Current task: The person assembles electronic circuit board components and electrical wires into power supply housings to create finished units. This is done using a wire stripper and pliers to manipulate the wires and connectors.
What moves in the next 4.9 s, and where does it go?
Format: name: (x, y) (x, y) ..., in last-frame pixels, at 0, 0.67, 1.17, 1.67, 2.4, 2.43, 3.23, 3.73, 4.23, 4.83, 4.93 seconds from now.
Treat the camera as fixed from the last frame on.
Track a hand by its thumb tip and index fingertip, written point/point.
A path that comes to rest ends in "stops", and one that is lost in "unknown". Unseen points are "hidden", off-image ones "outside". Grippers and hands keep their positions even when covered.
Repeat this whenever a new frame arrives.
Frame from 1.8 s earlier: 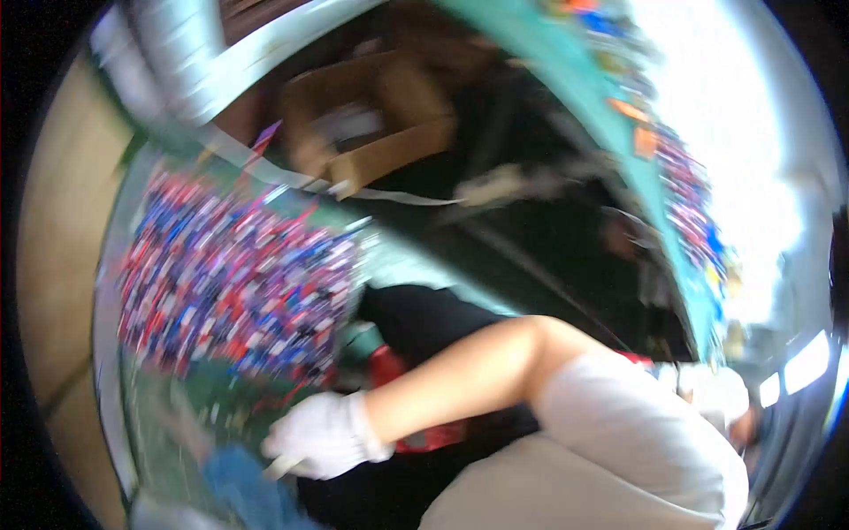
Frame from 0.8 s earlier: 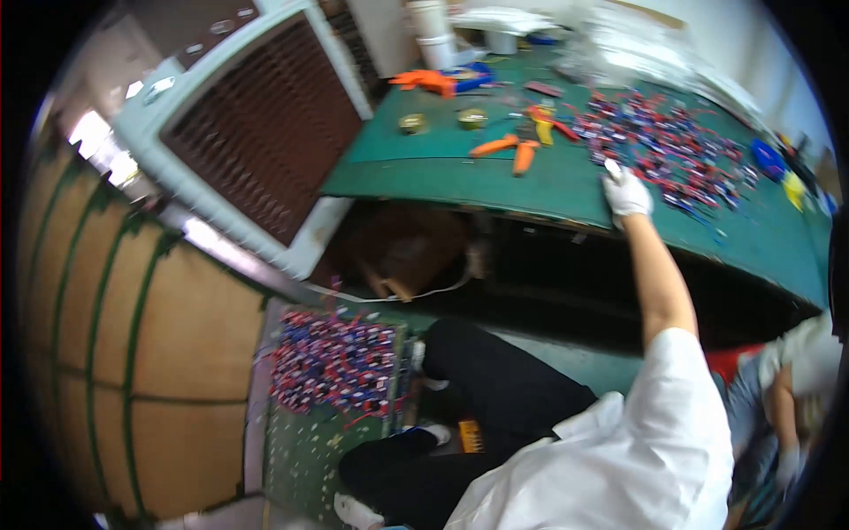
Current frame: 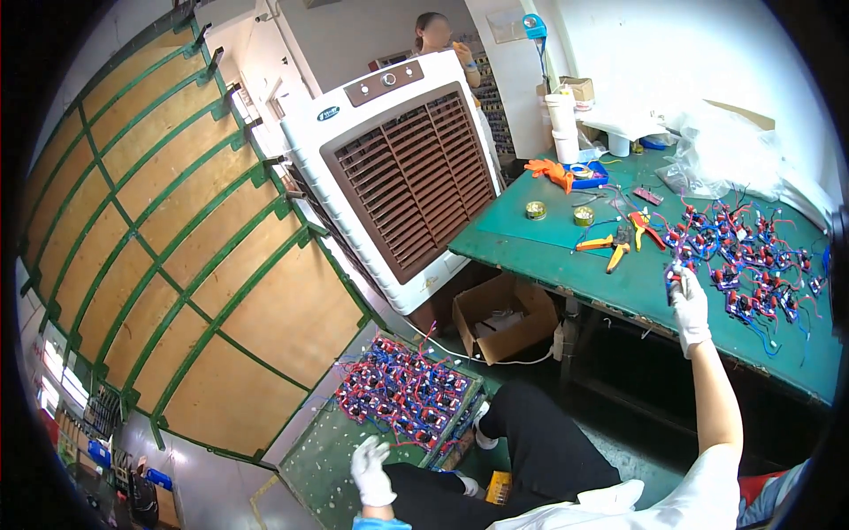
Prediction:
purple circuit board with wires: (678, 280) (441, 456) (453, 462) (456, 462) (460, 462) (460, 461) (485, 475) (484, 470) stops
small blade with taped handle: (685, 284) (477, 505) (531, 459) (531, 441) (533, 434) (533, 434) (523, 446) (517, 454) (530, 434) (532, 410) (533, 411)
left hand: (372, 451)/(371, 442) (398, 454)/(434, 423) (412, 456)/(443, 428) (419, 455)/(449, 430) (420, 453)/(454, 431) (421, 453)/(456, 430) (482, 476)/(486, 463) (472, 471)/(481, 458) (457, 465)/(478, 449) (454, 460)/(468, 442) (452, 459)/(468, 440)
right hand: (669, 288)/(669, 274) (480, 493)/(446, 476) (508, 462)/(498, 451) (505, 448)/(499, 447) (506, 444)/(502, 439) (506, 444)/(502, 436) (473, 465)/(472, 438) (486, 465)/(492, 459) (496, 449)/(504, 445) (530, 413)/(520, 416) (533, 414)/(523, 417)

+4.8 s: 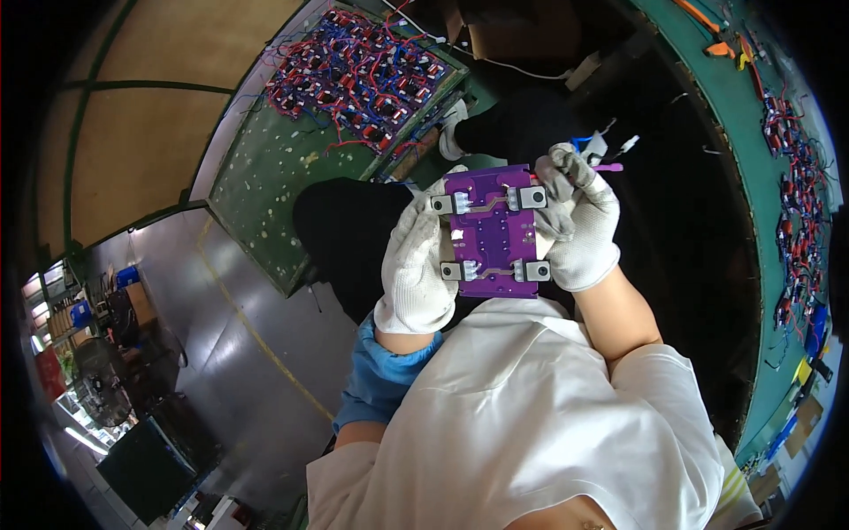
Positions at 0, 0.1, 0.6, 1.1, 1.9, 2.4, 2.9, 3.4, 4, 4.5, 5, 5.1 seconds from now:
purple circuit board with wires: (492, 232) (485, 237) (485, 232) (498, 224) (545, 216) (533, 214) (506, 213) (509, 206) (498, 200) (483, 142) (322, 137) (288, 135)
small blade with taped handle: (584, 162) (587, 166) (585, 169) (582, 154) hidden hidden (581, 149) (567, 146) (561, 147) (427, 167) (288, 208) (295, 171)
left hand: (426, 209)/(454, 174) (423, 207)/(456, 171) (426, 202)/(464, 165) (435, 202)/(473, 169) (507, 216)/(508, 169) (481, 209)/(494, 170) (454, 205)/(468, 170) (431, 193)/(478, 169) (416, 180)/(467, 163) (475, 201)/(439, 147) (328, 138)/(317, 124) (281, 131)/(297, 128)
right hand: (578, 164)/(559, 161) (585, 170)/(566, 167) (584, 165)/(562, 165) (571, 156)/(549, 153) (539, 145)/(529, 148) (536, 144)/(524, 142) (551, 147)/(537, 146) (542, 143)/(530, 142) (534, 146)/(526, 147) (463, 182)/(463, 179) (300, 207)/(276, 158) (300, 174)/(284, 120)

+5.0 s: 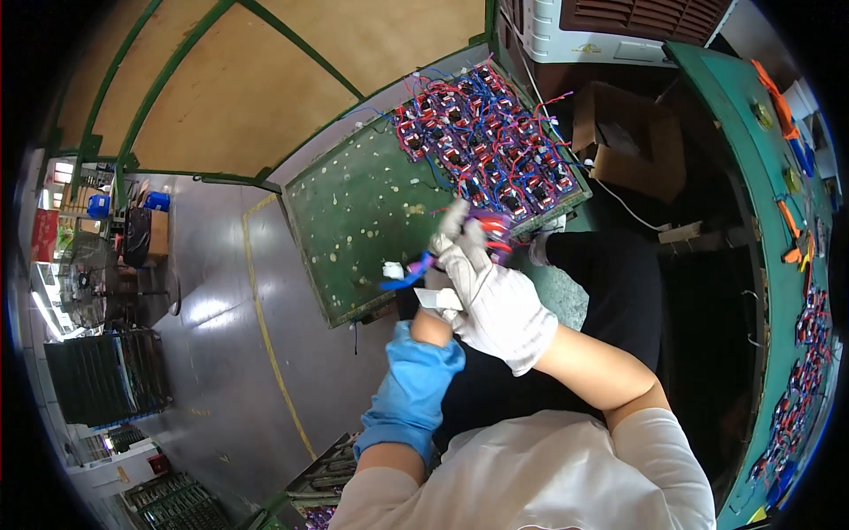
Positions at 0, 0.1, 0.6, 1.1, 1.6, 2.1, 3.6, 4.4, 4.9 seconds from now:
purple circuit board with wires: (488, 235) (443, 204) (406, 199) (420, 182) (418, 184) (423, 176) (424, 170) hidden hidden
purple circuit board with wires: hidden hidden hidden hidden hidden hidden (774, 393) (666, 349) (580, 380)
small blade with taped handle: (440, 299) (462, 265) (540, 223) (547, 237) (543, 240) (539, 242) hidden hidden hidden
left hand: (476, 226)/(466, 202) (419, 185)/(429, 185) (387, 190)/(390, 191) (407, 174)/(401, 178) (419, 194)/(398, 179) (428, 187)/(420, 172) (377, 289)/(376, 282) (597, 326)/(620, 314) (546, 333)/(617, 316)
right hand: (451, 302)/(450, 242) (462, 268)/(472, 206) (520, 231)/(528, 212) (528, 244)/(535, 229) (525, 245)/(529, 233) (524, 245)/(525, 236) (770, 392)/(770, 395) (672, 385)/(681, 364) (641, 395)/(650, 355)

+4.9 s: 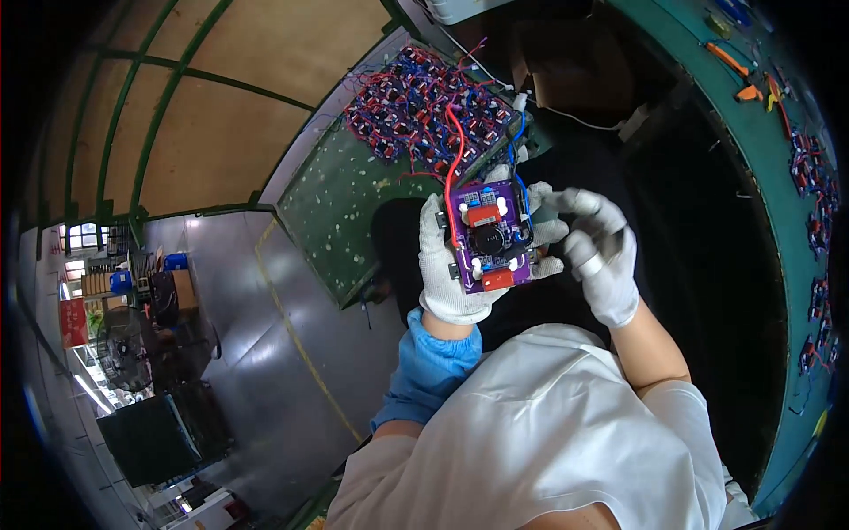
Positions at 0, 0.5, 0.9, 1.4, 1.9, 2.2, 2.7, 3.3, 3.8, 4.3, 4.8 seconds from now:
purple circuit board with wires: (490, 237) (515, 258) (540, 254) (533, 259) (554, 278) (557, 276) (544, 253) (542, 246) (591, 276) (583, 274) (605, 269)
small blade with taped handle: hidden (594, 193) (585, 218) (573, 246) (589, 231) (589, 224) (584, 296) (619, 241) (641, 198) (644, 194) (613, 193)
left hand: (426, 196)/(503, 168) (445, 204)/(545, 200) (504, 223)/(541, 211) (548, 272)/(529, 213) (513, 225)/(561, 230) (527, 227)/(569, 233) (508, 214)/(556, 219) (477, 205)/(538, 201) (558, 263)/(564, 220) (554, 257)/(562, 218) (574, 270)/(573, 222)
right hand: (570, 240)/(563, 197) (567, 199)/(546, 194) (575, 227)/(568, 204) (546, 239)/(545, 231) (575, 228)/(569, 208) (577, 221)/(578, 214) (556, 254)/(558, 247) (638, 207)/(622, 198) (621, 180)/(605, 179) (617, 179)/(604, 185) (595, 179)/(577, 187)

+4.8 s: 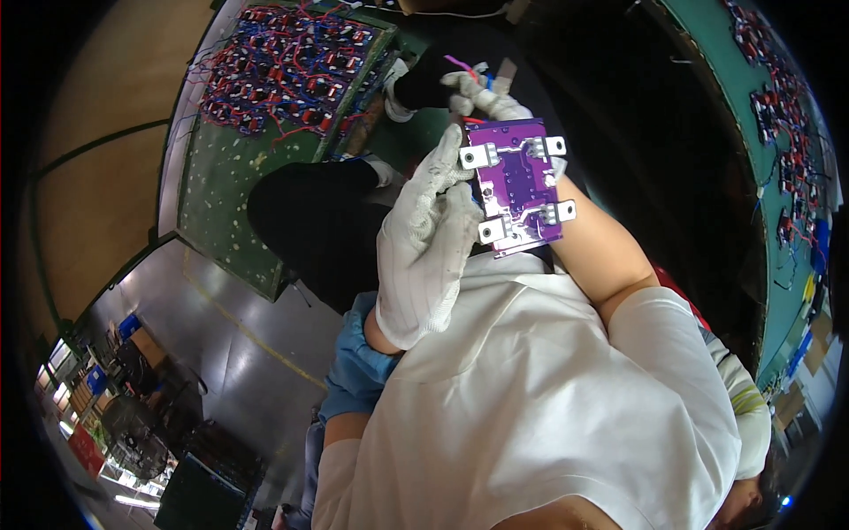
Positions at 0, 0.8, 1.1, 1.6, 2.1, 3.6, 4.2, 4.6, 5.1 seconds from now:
purple circuit board with wires: (515, 185) (519, 188) (512, 193) (486, 185) (484, 177) (272, 158) (269, 186) (280, 171) (291, 139)
small blade with taped handle: (501, 82) (493, 83) (509, 80) (544, 68) (543, 56) (241, 212) (287, 162) (287, 133) (293, 125)
left hand: (466, 206)/(448, 139) (486, 209)/(475, 144) (469, 218)/(458, 150) (428, 184)/(425, 135) (472, 193)/(460, 144) (311, 155)/(303, 149) (269, 194)/(272, 195) (280, 180)/(281, 180) (288, 146)/(296, 148)
right hand: (470, 72)/(449, 89) (466, 88)/(434, 86) (474, 76)/(453, 82) (497, 57)/(489, 57) (515, 65)/(512, 52) (244, 183)/(241, 176) (289, 151)/(284, 141) (295, 125)/(291, 122) (298, 124)/(290, 117)

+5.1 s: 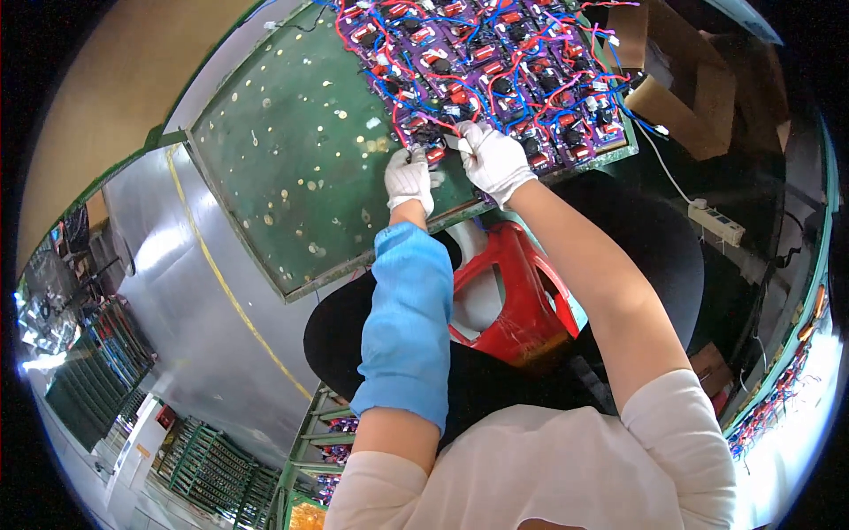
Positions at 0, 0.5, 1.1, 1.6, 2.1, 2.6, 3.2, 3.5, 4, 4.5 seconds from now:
purple circuit board with wires: (424, 136) (403, 131) (411, 112) hidden hidden hidden hidden hidden hidden hidden
purple circuit board with wires: (749, 423) (749, 423) (749, 423) (749, 423) (733, 432) (636, 518) (641, 516) (637, 521) (615, 517) (625, 506)
small blade with taped handle: (458, 143) (570, 237) (684, 377) (667, 417) (645, 455) (621, 491) (659, 478) (636, 484) (598, 491) (611, 490)
left hand: (420, 146)/(421, 149) (388, 164)/(394, 151) (424, 128)/(411, 119) (422, 165)/(412, 151) (623, 378)/(645, 350) (584, 524)/(642, 451) (579, 511)/(629, 453) (557, 520)/(628, 479) (520, 516)/(621, 478) (536, 503)/(620, 443)
right hand: (466, 148)/(460, 129) (446, 179)/(448, 172) (682, 373)/(691, 362) (729, 410)/(736, 411) (713, 432)/(711, 428) (606, 496)/(609, 489) (638, 492)/(628, 481) (623, 497)/(617, 485) (589, 487)/(593, 490) (599, 481)/(619, 479)

